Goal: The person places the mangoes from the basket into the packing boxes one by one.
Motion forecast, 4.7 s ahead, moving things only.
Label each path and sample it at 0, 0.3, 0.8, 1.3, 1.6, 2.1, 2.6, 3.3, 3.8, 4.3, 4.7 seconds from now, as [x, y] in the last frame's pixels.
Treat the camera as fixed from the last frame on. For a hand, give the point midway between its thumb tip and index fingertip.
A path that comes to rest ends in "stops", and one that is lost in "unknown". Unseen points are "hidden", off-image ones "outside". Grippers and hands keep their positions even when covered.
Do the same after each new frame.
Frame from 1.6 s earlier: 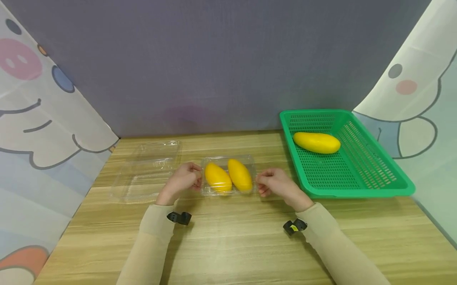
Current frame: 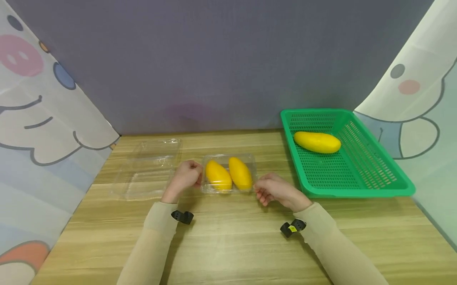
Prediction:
clear plastic box with two small mangoes: [228, 174] [229, 174] [228, 174] [228, 174] [227, 174] [227, 175] [229, 173] [233, 171] [237, 167] [239, 165] [240, 161]
left hand: [199, 172] [199, 172] [198, 178] [199, 180] [198, 183] [199, 187] [202, 185] [207, 182] [214, 180] [207, 176] [192, 169]
right hand: [256, 194] [255, 194] [255, 195] [255, 195] [255, 196] [255, 195] [256, 194] [260, 182] [232, 173] [232, 169] [234, 166]

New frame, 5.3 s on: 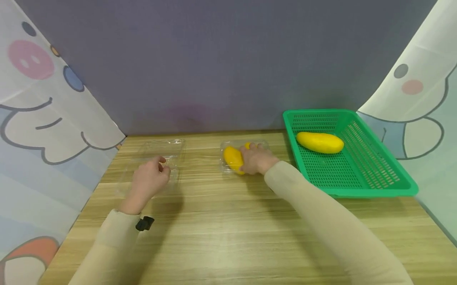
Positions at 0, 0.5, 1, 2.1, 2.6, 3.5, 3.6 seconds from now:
clear plastic clamshell box: [153, 171] [153, 171] [153, 171] [156, 174] [161, 175] [167, 176] [168, 176]
left hand: [161, 166] [135, 165] [114, 168] [122, 174] [126, 175] [133, 175] [134, 175]
right hand: [240, 161] [242, 158] [243, 156] [244, 155] [246, 152] [260, 133] [262, 131]

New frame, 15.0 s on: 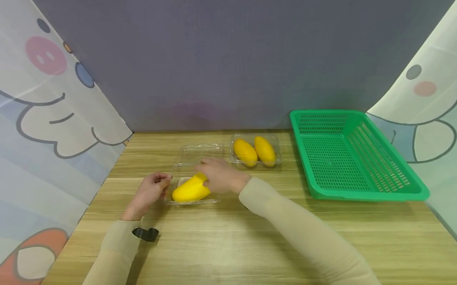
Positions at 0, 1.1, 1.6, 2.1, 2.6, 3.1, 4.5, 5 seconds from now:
large yellow mango: [194, 188] [196, 188] [196, 188] [196, 188] [196, 188] [196, 188] [202, 184] [202, 184]
right hand: [197, 178] [220, 169] [218, 170] [216, 168] [217, 160] [217, 147] [224, 155] [227, 168]

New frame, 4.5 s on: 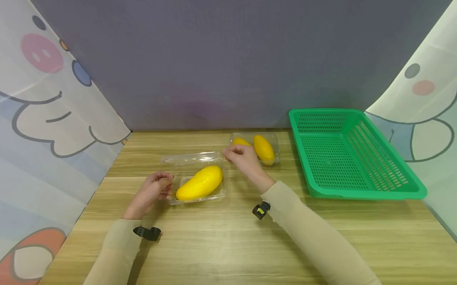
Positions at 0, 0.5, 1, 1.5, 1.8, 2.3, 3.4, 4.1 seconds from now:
large yellow mango: [201, 184] [201, 183] [201, 183] [202, 182] [202, 182] [202, 182] [202, 176] [202, 174]
right hand: [222, 154] [225, 167] [226, 177] [225, 179] [227, 188] [226, 197] [224, 191] [224, 189]

